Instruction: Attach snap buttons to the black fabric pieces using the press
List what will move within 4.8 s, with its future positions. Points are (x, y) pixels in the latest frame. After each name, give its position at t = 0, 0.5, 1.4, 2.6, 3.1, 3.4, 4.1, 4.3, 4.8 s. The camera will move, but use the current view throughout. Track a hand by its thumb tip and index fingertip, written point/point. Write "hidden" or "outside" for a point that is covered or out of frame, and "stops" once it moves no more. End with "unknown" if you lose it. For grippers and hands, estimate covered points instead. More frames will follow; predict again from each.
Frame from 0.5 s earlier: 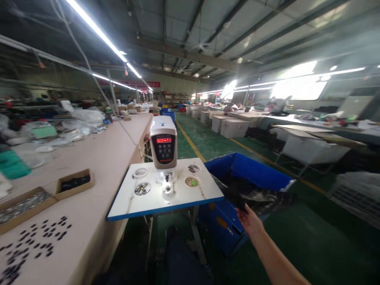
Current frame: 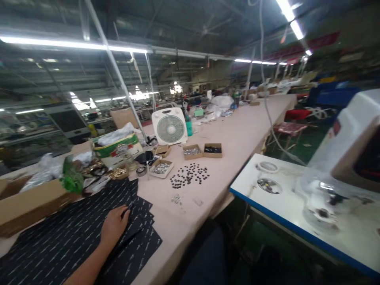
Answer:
black printed fabric piece: (83, 234) (56, 274) (204, 273) (216, 275) (217, 280) (215, 276) (215, 266) (215, 269) (213, 272)
left hand: (130, 211)/(129, 210) (134, 241)/(140, 225) (184, 231)/(184, 236) (207, 244)/(215, 241) (208, 262)/(214, 261) (209, 254)/(211, 256) (210, 224)/(211, 242) (211, 237)/(212, 245) (211, 243)/(214, 246)

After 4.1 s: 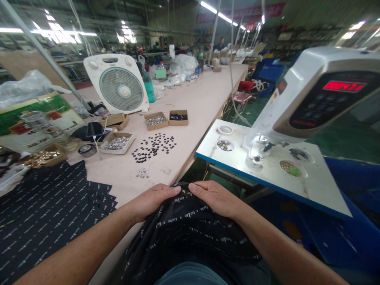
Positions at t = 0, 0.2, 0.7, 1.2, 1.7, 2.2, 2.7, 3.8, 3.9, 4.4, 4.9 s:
black printed fabric piece: (187, 222) (187, 224) (185, 226) (186, 226) (187, 210) (194, 210) (195, 211) (190, 219) (193, 228) (209, 264) (212, 273)
small silver snap button part: hidden hidden hidden hidden hidden hidden (147, 170) (175, 187) (185, 203) (207, 238) (210, 242)
left hand: (181, 188)/(182, 204) (182, 200)/(183, 205) (182, 204)/(185, 205) (180, 207)/(185, 206) (182, 209)/(183, 208) (189, 225)/(187, 219) (191, 223)/(192, 219) (181, 223)/(183, 223) (181, 227)/(188, 224) (196, 250)/(205, 245) (196, 253)/(206, 250)
right hand: (190, 185)/(189, 199) (189, 188)/(193, 203) (188, 202)/(190, 201) (189, 204)/(186, 199) (184, 196)/(177, 180) (153, 168)/(151, 169) (150, 167)/(153, 169) (175, 186)/(176, 187) (186, 205)/(187, 204) (210, 242)/(208, 238) (213, 245)/(210, 234)

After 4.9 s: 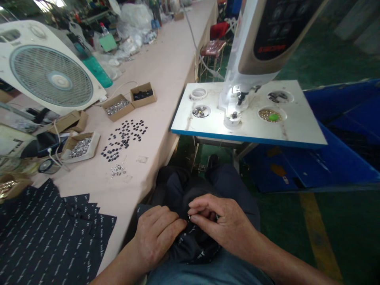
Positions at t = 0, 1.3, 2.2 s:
black printed fabric piece: (193, 244) (187, 221) (183, 213)
left hand: (175, 232)/(186, 226) (179, 217)/(183, 217) (187, 222)/(187, 220)
right hand: (194, 218)/(189, 209) (192, 226)/(183, 206) (193, 216)/(183, 198)

